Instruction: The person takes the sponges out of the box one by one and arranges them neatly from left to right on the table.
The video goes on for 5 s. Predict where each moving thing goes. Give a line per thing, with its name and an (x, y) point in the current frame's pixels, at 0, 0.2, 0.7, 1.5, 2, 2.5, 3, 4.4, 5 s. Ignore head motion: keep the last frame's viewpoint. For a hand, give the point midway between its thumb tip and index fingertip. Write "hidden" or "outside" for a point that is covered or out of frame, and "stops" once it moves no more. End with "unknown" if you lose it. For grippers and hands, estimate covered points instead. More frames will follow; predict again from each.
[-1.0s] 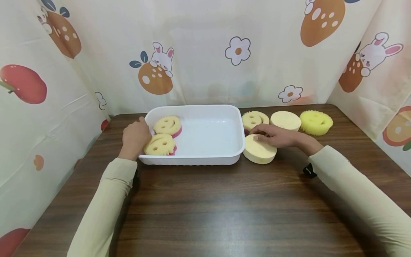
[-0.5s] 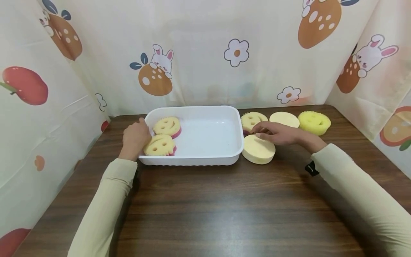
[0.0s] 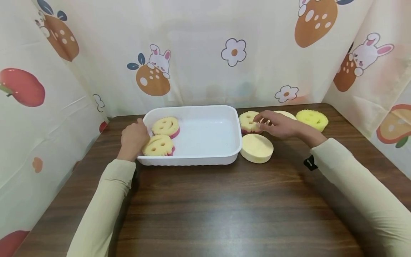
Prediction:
right hand: (257, 125) (256, 120) (252, 117) (245, 115) (241, 115) (236, 115) (234, 116) (221, 113) (216, 111)

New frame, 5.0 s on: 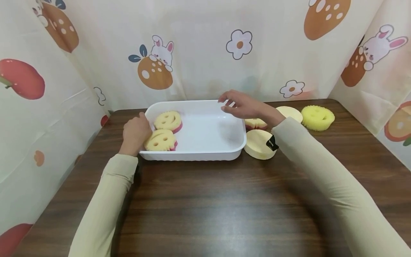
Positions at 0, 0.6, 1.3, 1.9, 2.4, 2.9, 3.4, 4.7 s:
right hand: (220, 106) (215, 104) (206, 101) (199, 102) (198, 100) (192, 100) (189, 101) (184, 105)

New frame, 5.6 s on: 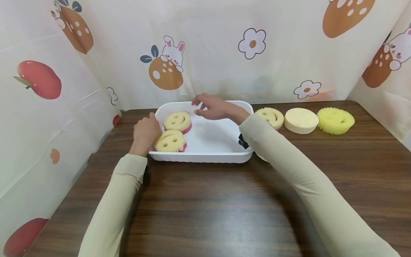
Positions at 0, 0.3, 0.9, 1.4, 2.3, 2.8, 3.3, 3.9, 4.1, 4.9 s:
right hand: (192, 109) (191, 110) (188, 113) (187, 115) (187, 119) stops

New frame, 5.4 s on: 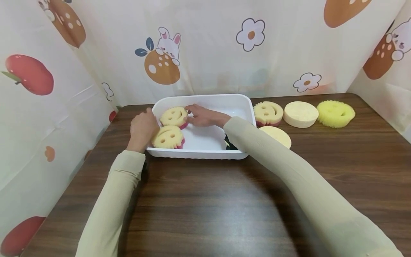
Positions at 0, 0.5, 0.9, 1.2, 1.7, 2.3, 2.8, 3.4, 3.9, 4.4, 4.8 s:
yellow and pink smiley sponge: (175, 118) (175, 118) (174, 118) (175, 119) (175, 119) (175, 120) (174, 118) (173, 117) (174, 116) (176, 114) (178, 108)
right hand: (184, 114) (184, 114) (183, 114) (183, 113) (183, 114) (184, 116) (184, 116) (182, 113) (182, 110) (185, 107) (189, 102)

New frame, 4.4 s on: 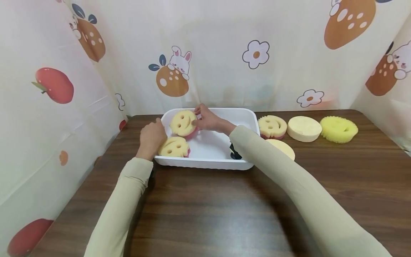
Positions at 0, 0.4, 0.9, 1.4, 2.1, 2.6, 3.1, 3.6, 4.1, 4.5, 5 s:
yellow and pink smiley sponge: (184, 124) (187, 118) (187, 115) (192, 109) (204, 100) (206, 101) (215, 99) (224, 101) (231, 103) (237, 103) (244, 107)
right hand: (193, 117) (196, 112) (197, 109) (202, 102) (216, 93) (219, 93) (228, 93) (238, 95) (246, 96) (253, 98) (260, 102)

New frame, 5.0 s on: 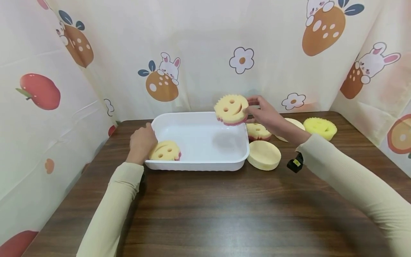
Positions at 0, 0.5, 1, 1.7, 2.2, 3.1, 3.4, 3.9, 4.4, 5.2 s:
yellow and pink smiley sponge: (232, 110) (240, 112) (248, 117) (262, 121) (274, 123) (288, 131) (291, 134) (294, 139) (298, 142) (299, 148)
right hand: (247, 105) (255, 107) (263, 113) (277, 119) (289, 121) (303, 129) (307, 132) (310, 137) (313, 141) (320, 144)

